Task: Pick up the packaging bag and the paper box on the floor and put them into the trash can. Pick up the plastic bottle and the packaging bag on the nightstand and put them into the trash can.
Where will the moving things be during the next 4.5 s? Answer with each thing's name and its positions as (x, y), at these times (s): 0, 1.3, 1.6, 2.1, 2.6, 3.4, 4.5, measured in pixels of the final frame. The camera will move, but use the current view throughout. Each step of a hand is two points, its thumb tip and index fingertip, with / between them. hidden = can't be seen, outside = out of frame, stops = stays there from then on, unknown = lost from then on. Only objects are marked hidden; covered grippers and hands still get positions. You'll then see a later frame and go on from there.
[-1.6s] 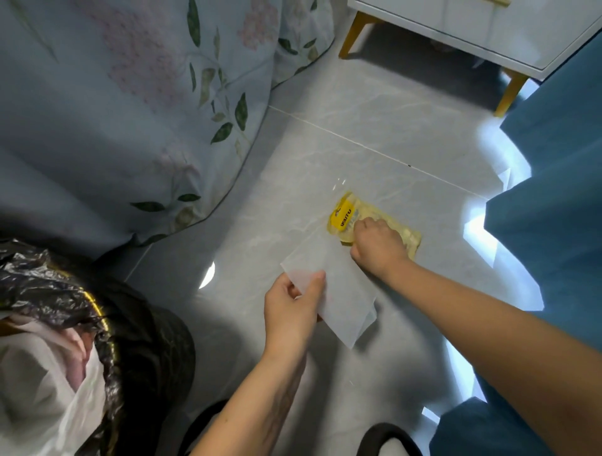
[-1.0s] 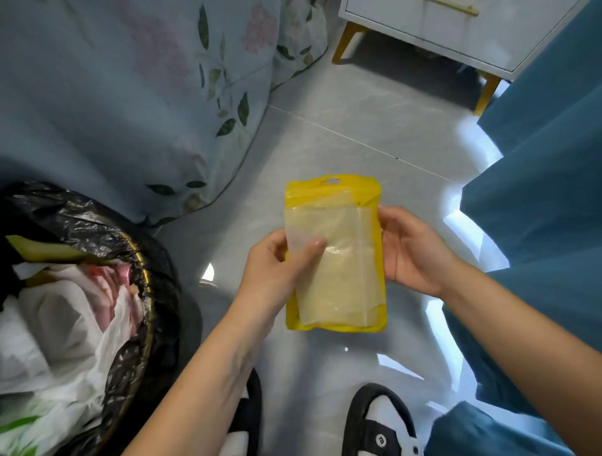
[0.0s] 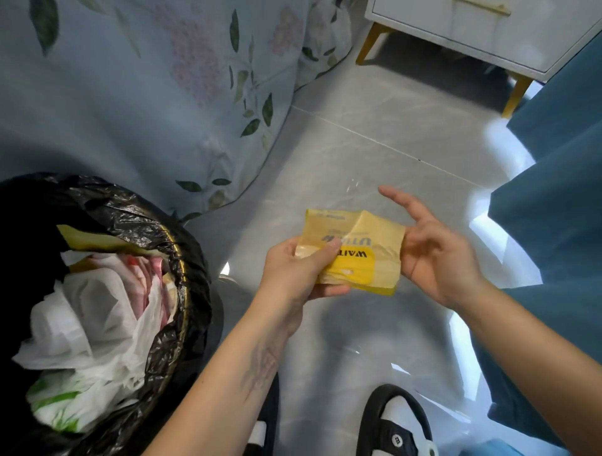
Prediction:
yellow packaging bag: (352, 251) (115, 335) (136, 341) (20, 331) stops
left hand: (340, 243)/(340, 243) outside outside outside (248, 131)/(233, 112) unknown
right hand: (397, 239)/(376, 193) (92, 313)/(98, 281) (114, 299)/(113, 286) outside/(35, 290) (334, 104)/(346, 96) unknown

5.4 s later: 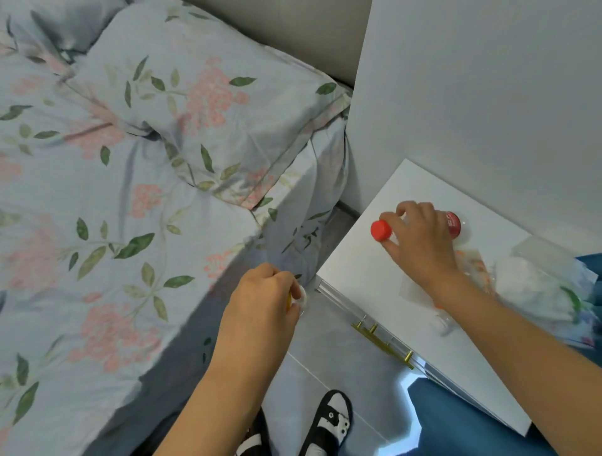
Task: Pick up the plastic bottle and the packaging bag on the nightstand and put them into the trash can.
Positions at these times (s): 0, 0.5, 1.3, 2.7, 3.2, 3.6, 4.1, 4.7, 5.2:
yellow-capped plastic bottle: (296, 297) (289, 338) outside outside outside outside outside stops
red-capped plastic bottle: (425, 227) (340, 249) outside outside outside outside outside stops
left hand: (294, 292)/(299, 288) (283, 343)/(289, 334) outside outside outside outside outside (282, 368)/(270, 320) (479, 347)/(442, 332)
right hand: (388, 241)/(392, 221) (364, 266)/(375, 247) outside outside outside outside outside (309, 326)/(322, 290) (593, 318)/outside

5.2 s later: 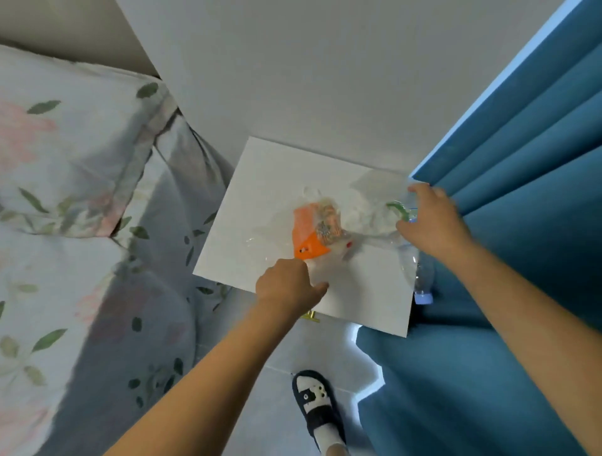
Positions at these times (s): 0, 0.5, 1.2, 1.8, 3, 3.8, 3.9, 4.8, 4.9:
white-capped plastic bottle: (337, 250) (337, 250) (326, 275) outside outside outside outside outside outside
blue-capped plastic bottle: (420, 266) (417, 246) (427, 263) (71, 448) outside outside outside outside outside
left hand: (326, 281)/(299, 281) (330, 271)/(310, 245) (310, 300)/(297, 285) outside outside outside outside outside outside
right hand: (399, 221)/(410, 189) (391, 263)/(423, 233) (411, 284)/(477, 255) outside/(141, 390) outside outside outside outside outside/(35, 451)

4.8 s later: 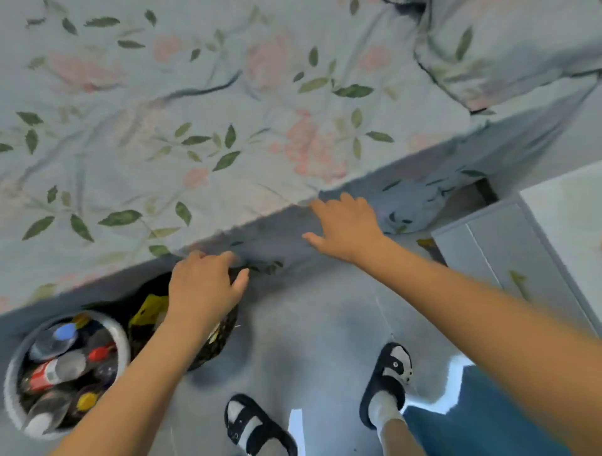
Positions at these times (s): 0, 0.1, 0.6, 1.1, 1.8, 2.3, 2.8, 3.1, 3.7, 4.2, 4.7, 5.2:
orange snack wrapper: outside outside outside outside outside (550, 245) (526, 224) (467, 224) (218, 291) (136, 387) (112, 398) (141, 348)
small clear plastic wrapper: (588, 205) (588, 205) (588, 205) (588, 205) (588, 205) (588, 196) (518, 226) (440, 239) (244, 307) (186, 366) (165, 366) hidden
left hand: (249, 265)/(237, 256) (313, 242)/(299, 230) (597, 259)/(577, 243) outside outside (546, 227)/(540, 234) (509, 212)/(526, 224) (453, 230)/(446, 232) (158, 277)/(227, 289) (123, 365)/(130, 354) (125, 386)/(106, 371) (117, 380)/(123, 373)
right hand: (302, 230)/(312, 199) (382, 218)/(392, 186) outside outside outside (584, 202)/(583, 200) (557, 243)/(531, 243) (469, 246)/(457, 231) (247, 293)/(240, 289) (157, 353)/(154, 356) (126, 381)/(127, 368) (147, 333)/(150, 323)

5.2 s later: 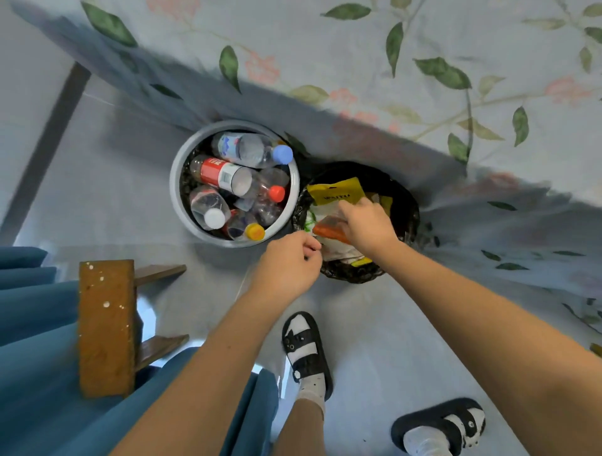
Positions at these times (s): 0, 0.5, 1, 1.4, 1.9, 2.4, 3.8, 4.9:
orange snack wrapper: (332, 230) (371, 249) (416, 271) hidden hidden hidden hidden hidden
crumpled white tissue with green mark: outside outside outside outside outside outside outside (486, 270)
left hand: (315, 249)/(322, 246) (303, 255)/(306, 253) (413, 268)/(400, 264) outside outside outside outside (509, 266)/(478, 251)
right hand: (338, 218)/(341, 209) (338, 254)/(331, 246) (434, 260)/(433, 254) outside outside outside outside outside

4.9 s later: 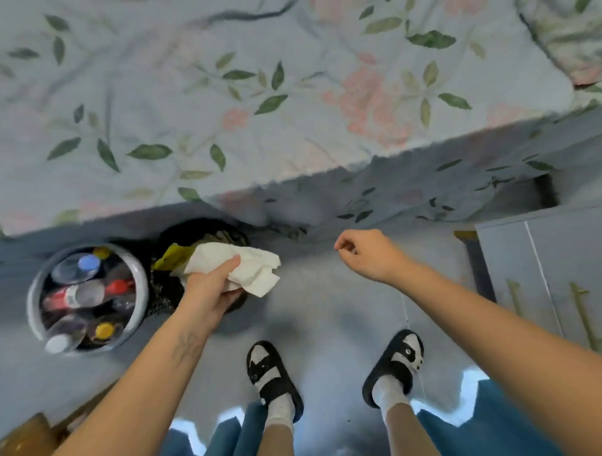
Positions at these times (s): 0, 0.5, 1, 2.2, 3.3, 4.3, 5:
crumpled white tissue with green mark: (235, 267) (188, 288) (208, 280) stops
flat translucent plastic bag: hidden hidden hidden outside outside outside (332, 271)
crinkled clear plastic bag: outside outside outside outside outside outside (326, 253)
left hand: (238, 259)/(232, 255) (175, 279)/(172, 282) (194, 297)/(199, 304) outside outside outside (315, 247)/(319, 242)
right hand: (342, 249)/(335, 250) (227, 291)/(229, 289) (251, 287)/(251, 286) outside outside outside (364, 201)/(330, 231)

